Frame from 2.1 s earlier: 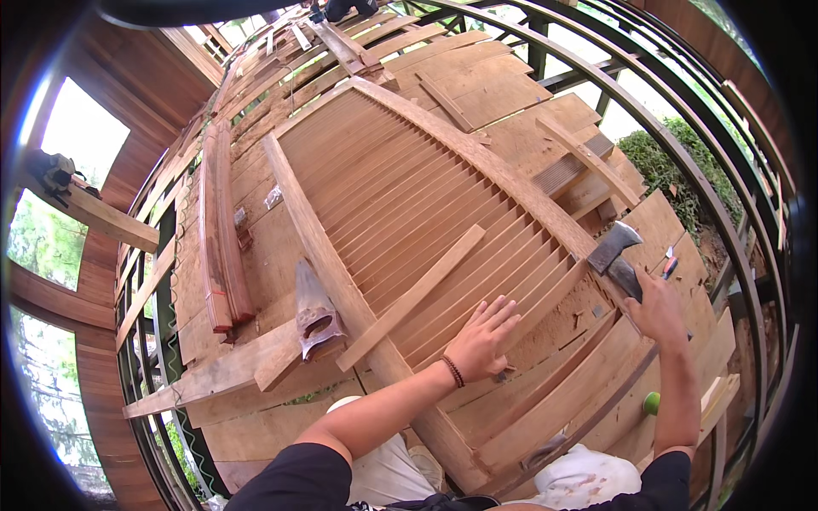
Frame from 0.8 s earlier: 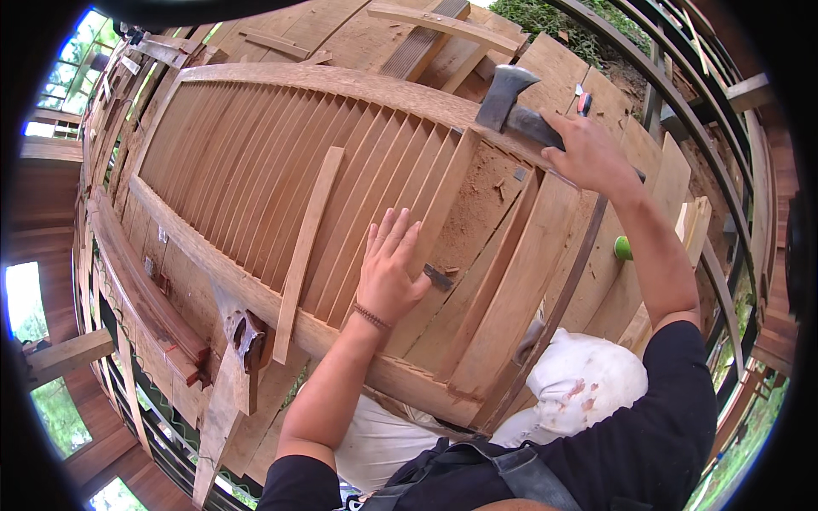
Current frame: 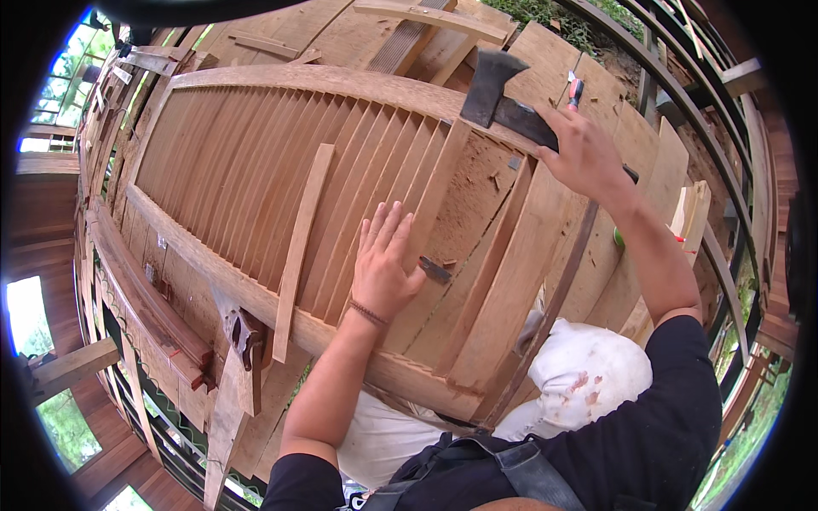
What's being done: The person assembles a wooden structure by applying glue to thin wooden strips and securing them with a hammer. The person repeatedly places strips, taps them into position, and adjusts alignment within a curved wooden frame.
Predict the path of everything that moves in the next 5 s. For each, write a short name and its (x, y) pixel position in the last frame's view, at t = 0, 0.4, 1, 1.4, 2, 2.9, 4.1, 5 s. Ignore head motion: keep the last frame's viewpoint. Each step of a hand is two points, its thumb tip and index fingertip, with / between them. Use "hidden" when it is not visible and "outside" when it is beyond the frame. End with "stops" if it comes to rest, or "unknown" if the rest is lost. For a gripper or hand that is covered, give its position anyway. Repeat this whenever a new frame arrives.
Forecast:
hatchet with black handle: (511, 112) (521, 121) (522, 109) (535, 115) (511, 142) (578, 299) (577, 292) (577, 292)
left hand: (414, 262)/(409, 213) (448, 184)/(430, 140) (440, 190)/(429, 143) (441, 195)/(436, 149) (442, 199)/(435, 146) (439, 195)/(415, 142) (453, 170)/(431, 128) (454, 165)/(434, 122)
right hand: (546, 145)/(545, 108) (539, 157)/(548, 134) (533, 153)/(531, 109) (541, 159)/(542, 114) (536, 181)/(526, 134) (563, 321)/(573, 318) (477, 149)/(478, 97) (478, 146)/(483, 102)

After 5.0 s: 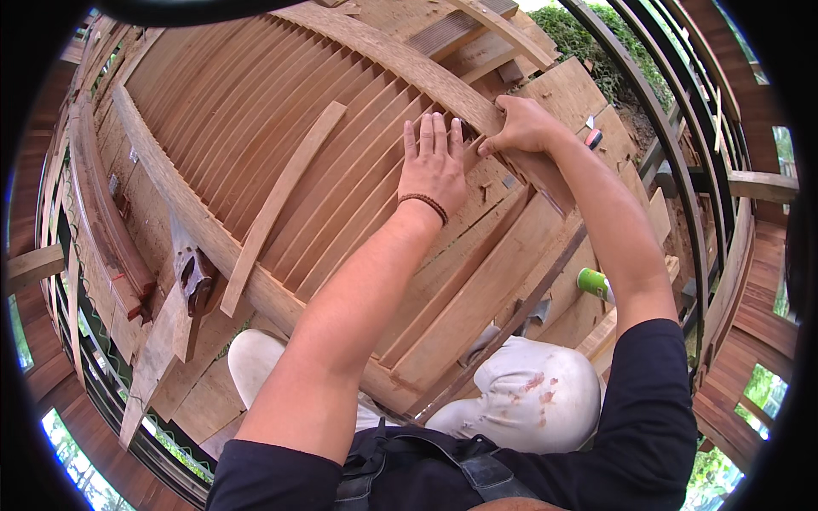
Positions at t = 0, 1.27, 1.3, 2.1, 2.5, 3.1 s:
thin wooden slat: (399, 224) (402, 224) (402, 224) (401, 220) (399, 219) (381, 213)
left hand: (455, 164)/(451, 117) (470, 150)/(453, 104) (470, 147)/(452, 103) (467, 147)/(455, 100) (464, 142)/(456, 101) (445, 156)/(431, 94)
right hand: (484, 155)/(502, 115) (480, 153)/(500, 116) (479, 153)/(499, 116) (482, 141)/(501, 115) (481, 138)/(498, 118) (623, 211)/(631, 201)

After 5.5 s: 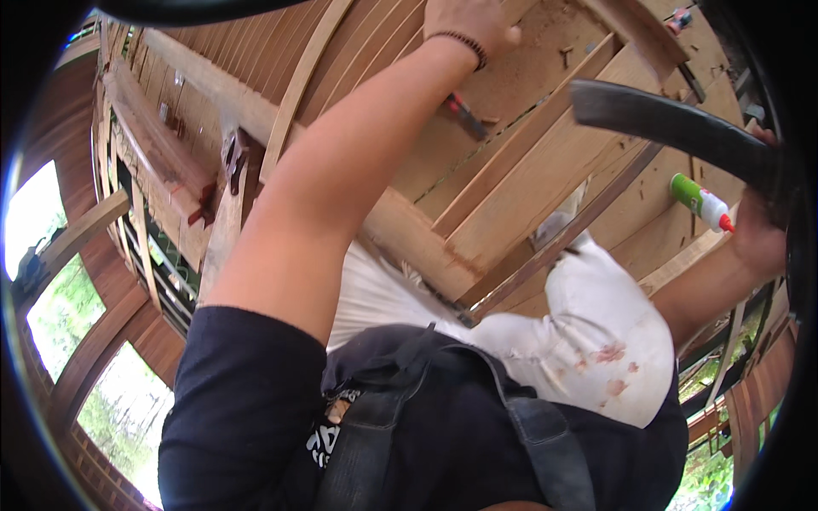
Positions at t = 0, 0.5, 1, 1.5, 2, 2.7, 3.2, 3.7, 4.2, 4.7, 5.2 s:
hatchet with black handle: (716, 141) (732, 83) (726, 80) (699, 40) (721, 39) hidden hidden hidden (687, 242) (631, 222) (629, 221)

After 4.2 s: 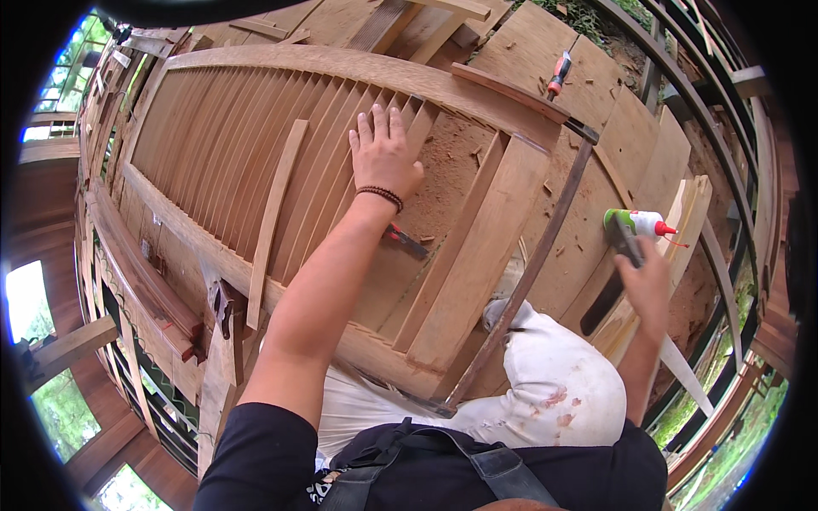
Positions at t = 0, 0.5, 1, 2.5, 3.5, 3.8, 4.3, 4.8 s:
hatchet with black handle: (619, 275) (574, 278) (575, 277) (579, 265) hidden hidden (573, 276) (573, 276)
thin wooden slat: (381, 207) (379, 205) (379, 214) (366, 226) (357, 226) (355, 215) (373, 209) (373, 208)
left hand: (411, 160)/(389, 108) (413, 161)/(397, 107) (415, 153)/(421, 105) (404, 177)/(405, 134) (399, 199)/(397, 154) (394, 185)/(391, 145) (393, 197)/(390, 153) (411, 56)/(405, 52)
right hand: (621, 260)/(634, 245) (575, 272)/(584, 257) (574, 267)/(584, 254) (586, 259)/(603, 249) (425, 160)/(415, 154) (419, 148)/(407, 141) (415, 161)/(401, 144) (383, 146)/(414, 156)

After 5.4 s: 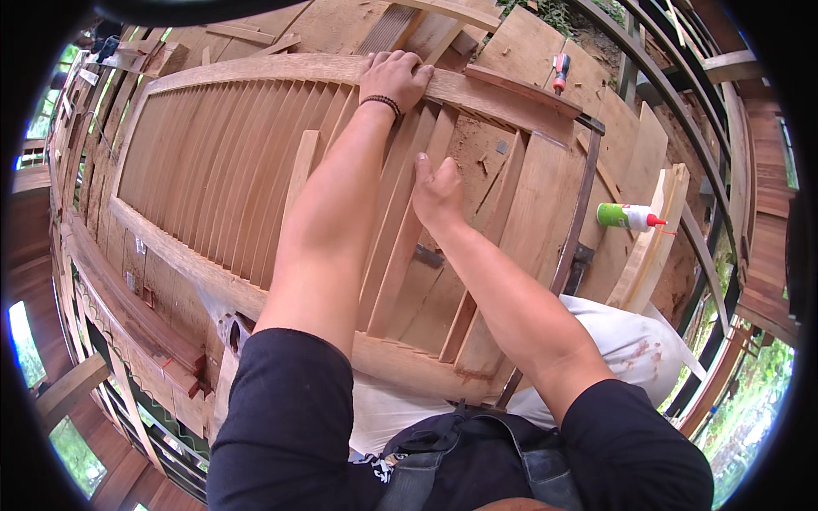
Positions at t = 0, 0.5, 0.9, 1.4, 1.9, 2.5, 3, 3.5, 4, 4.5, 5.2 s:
louvered wooden door frame: (320, 198) (320, 198) (320, 198) (320, 198) (320, 198) (320, 198) (356, 243) (336, 222) (312, 205) (305, 198) (328, 221)
thin wooden slat: (409, 224) (408, 224) (408, 223) (411, 223) (425, 202) (395, 283) (395, 283) (395, 283) (395, 283) (399, 284) (387, 270)
left hand: (428, 67)/(416, 64) (430, 67)/(417, 63) (426, 67)/(415, 63) (430, 68)/(419, 64) (441, 73)/(427, 59) (361, 309)/(366, 293) (332, 349)/(343, 351) (347, 352)/(362, 345) (307, 360)/(325, 348) (313, 363)/(325, 373) (398, 219)/(383, 208)
right hand: (418, 154)/(429, 174) (419, 152)/(432, 170) (420, 151)/(430, 171) (420, 153)/(433, 173) (428, 137)/(429, 155) (604, 101)/(605, 120) (445, 48)/(450, 30) (420, 74)/(435, 65) (370, 303)/(347, 291) (369, 314)/(352, 304) (430, 108)/(439, 80)

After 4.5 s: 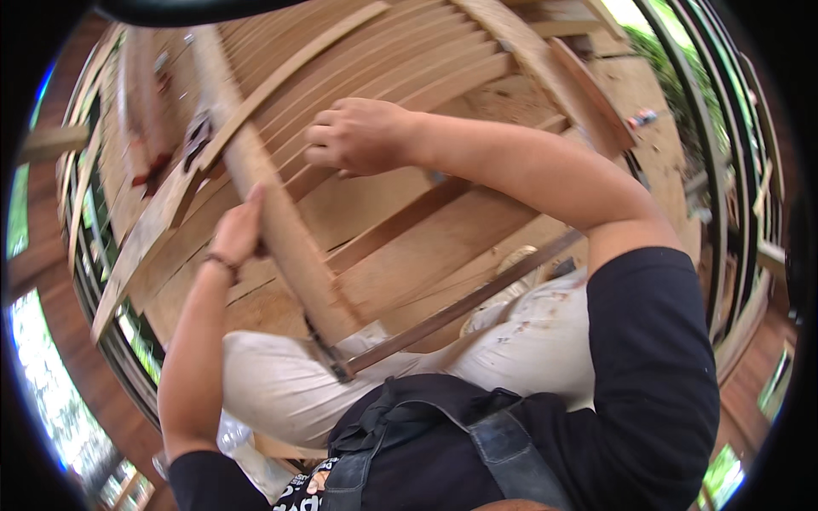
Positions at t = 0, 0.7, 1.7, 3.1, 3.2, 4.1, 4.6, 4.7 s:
left hand: (254, 191)/(258, 218) (433, 106)/(427, 85) (437, 102)/(432, 83) (429, 114)/(418, 96) (428, 114)/(418, 96) (430, 109)/(421, 93) stops
right hand: (342, 168)/(334, 146) (522, 49)/(543, 44) stops

